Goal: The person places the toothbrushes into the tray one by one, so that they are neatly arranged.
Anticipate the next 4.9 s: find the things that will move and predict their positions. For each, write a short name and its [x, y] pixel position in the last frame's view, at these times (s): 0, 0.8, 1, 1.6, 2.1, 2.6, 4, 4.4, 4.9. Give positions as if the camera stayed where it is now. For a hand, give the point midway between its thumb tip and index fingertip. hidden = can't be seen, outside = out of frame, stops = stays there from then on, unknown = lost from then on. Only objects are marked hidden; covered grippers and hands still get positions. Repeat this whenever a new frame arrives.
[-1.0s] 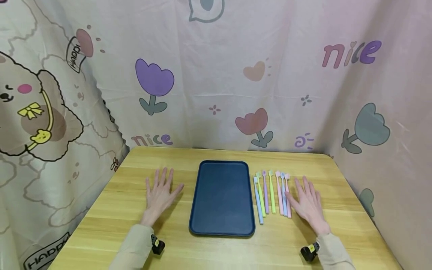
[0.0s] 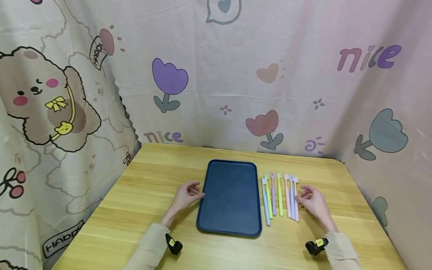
pink toothbrush: [296, 200] [296, 200] [296, 199] [297, 199] [293, 194] [274, 190] [225, 187] [220, 187] [214, 187]
right hand: [297, 195] [294, 198] [293, 199] [293, 200] [289, 194] [270, 191] [220, 189] [215, 188] [209, 188]

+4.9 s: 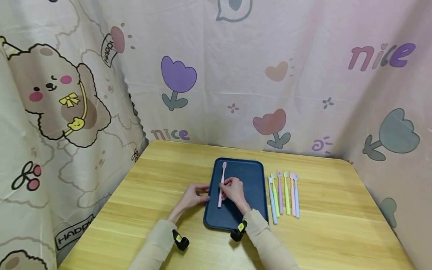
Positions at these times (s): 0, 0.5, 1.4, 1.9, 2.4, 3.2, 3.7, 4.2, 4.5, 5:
right hand: [217, 186] [215, 187] [214, 190] [213, 190] [214, 189] [251, 188] [295, 193] [295, 195] stops

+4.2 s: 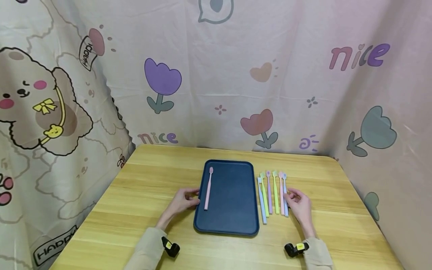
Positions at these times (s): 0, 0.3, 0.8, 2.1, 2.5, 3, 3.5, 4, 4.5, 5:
light blue toothbrush: [286, 195] [286, 196] [286, 196] [287, 197] [286, 197] [282, 194] [270, 191] [258, 189] [247, 186] [235, 187]
right hand: [283, 194] [284, 195] [283, 196] [284, 197] [284, 197] [280, 193] [266, 191] [255, 191] [243, 187] [230, 187]

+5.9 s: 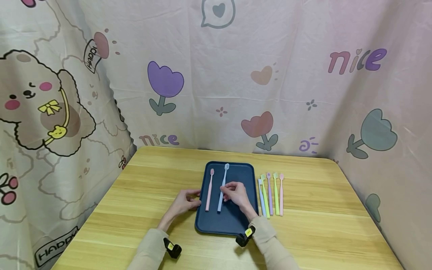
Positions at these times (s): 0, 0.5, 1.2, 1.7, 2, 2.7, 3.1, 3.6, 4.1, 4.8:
right hand: [217, 190] [213, 191] [212, 191] [212, 191] [212, 192] [211, 194] stops

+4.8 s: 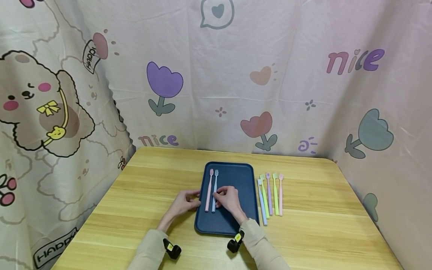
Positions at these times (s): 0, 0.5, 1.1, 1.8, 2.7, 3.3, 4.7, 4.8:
right hand: [209, 195] [209, 195] [221, 191] [282, 193] [280, 195] [280, 196] stops

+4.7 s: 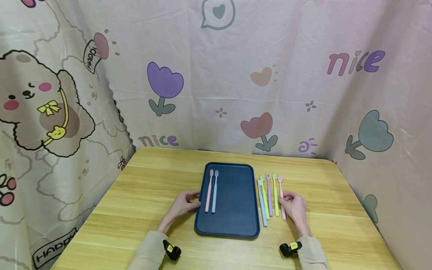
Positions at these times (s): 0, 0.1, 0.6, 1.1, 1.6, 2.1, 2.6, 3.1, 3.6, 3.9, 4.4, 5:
pink toothbrush: [281, 197] [282, 197] [282, 197] [283, 197] [282, 195] [274, 190] [261, 187] [250, 186] [239, 186] [234, 187] [227, 189] [222, 190]
right hand: [279, 199] [279, 199] [279, 199] [280, 198] [279, 195] [270, 191] [257, 189] [245, 188] [234, 189] [229, 189] [222, 192] [216, 192]

